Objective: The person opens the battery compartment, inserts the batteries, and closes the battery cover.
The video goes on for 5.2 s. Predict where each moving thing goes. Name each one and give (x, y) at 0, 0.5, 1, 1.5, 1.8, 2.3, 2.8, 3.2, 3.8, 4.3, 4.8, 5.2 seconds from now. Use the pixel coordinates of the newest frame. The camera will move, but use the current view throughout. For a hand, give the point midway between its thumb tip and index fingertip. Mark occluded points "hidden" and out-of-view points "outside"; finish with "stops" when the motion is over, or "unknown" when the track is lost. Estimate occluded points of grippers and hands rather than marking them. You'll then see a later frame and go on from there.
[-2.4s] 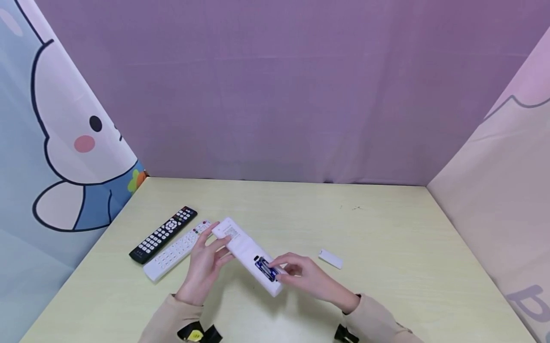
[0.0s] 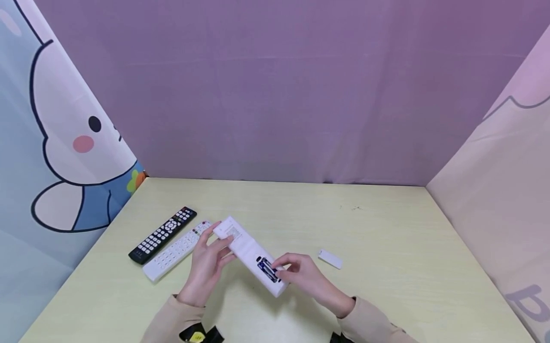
white remote control: (250, 255) (250, 255) (247, 255) (243, 257) (241, 259) (239, 261) (239, 261) (239, 261) (241, 261) (243, 259) (247, 259) (250, 259)
white battery cover: (330, 259) (330, 259) (330, 259) (330, 259) (330, 259) (326, 257) (325, 257) (323, 258) (315, 262) (305, 262) (294, 265) (286, 265)
blue battery: (270, 269) (270, 268) (266, 269) (261, 271) (258, 272) (256, 273) (257, 274) (257, 274) (259, 273) (262, 271) (265, 271) (269, 270)
left hand: (223, 232) (221, 232) (218, 233) (214, 235) (212, 237) (210, 239) (211, 238) (210, 239) (212, 238) (215, 236) (218, 236) (221, 236)
right hand: (272, 272) (277, 268) (298, 259) (314, 253) (319, 253) (320, 256) (321, 257) (318, 257) (308, 257) (299, 256) (289, 257) (283, 258)

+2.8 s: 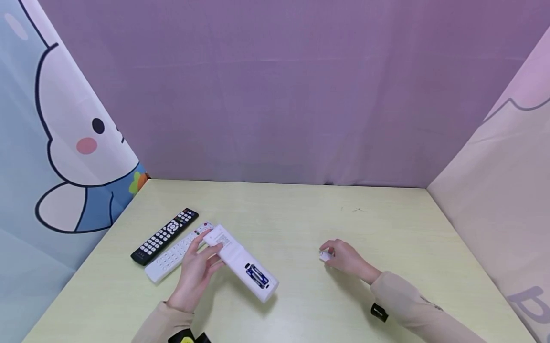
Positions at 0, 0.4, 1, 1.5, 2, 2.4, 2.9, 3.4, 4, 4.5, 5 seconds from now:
white remote control: (241, 262) (241, 262) (243, 262) (245, 261) (249, 260) (252, 260) (253, 258) (253, 257) (255, 258) (256, 260) (258, 263)
white battery cover: (327, 258) (325, 259) (317, 263) (308, 264) (297, 266) (289, 266) (283, 265) (280, 267) (279, 269) (276, 274) (275, 277)
blue battery: (259, 275) (259, 275) (261, 274) (264, 272) (267, 272) (271, 272) (272, 270) (270, 268) hidden hidden hidden
left hand: (213, 239) (212, 240) (214, 239) (217, 238) (220, 237) (224, 237) (225, 236) (225, 235) (228, 235) (232, 236) (233, 236)
right hand: (322, 259) (320, 259) (310, 258) (301, 257) (291, 258) (285, 259) (278, 259) (274, 260) (272, 266) (273, 268) (271, 270)

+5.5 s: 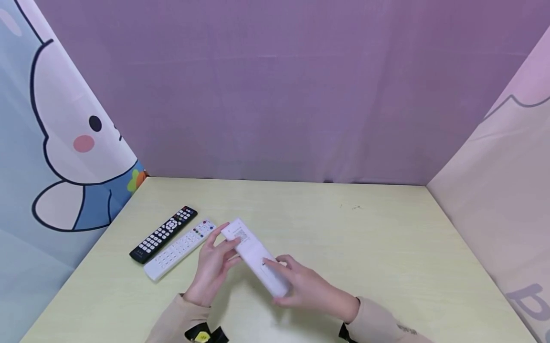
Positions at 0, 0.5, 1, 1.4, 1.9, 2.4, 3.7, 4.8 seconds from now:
white remote control: (256, 259) (256, 260) (258, 258) (257, 252) (258, 252) (257, 253) (248, 258) (220, 263)
right hand: (267, 282) (269, 286) (271, 286) (275, 280) (277, 279) (277, 278) (285, 282) (320, 267)

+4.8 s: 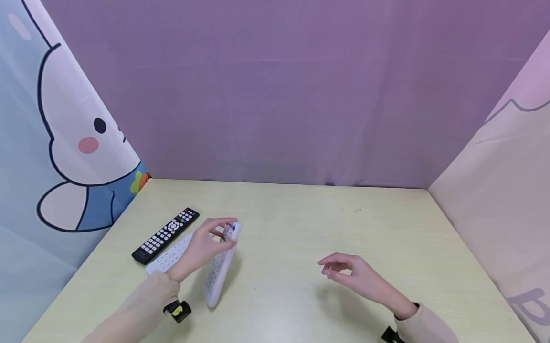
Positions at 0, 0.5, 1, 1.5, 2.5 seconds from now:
white remote control: (222, 264) (212, 260) (212, 257) (218, 260) (222, 260)
left hand: (233, 231) (235, 233) (239, 235) (244, 241) (246, 246)

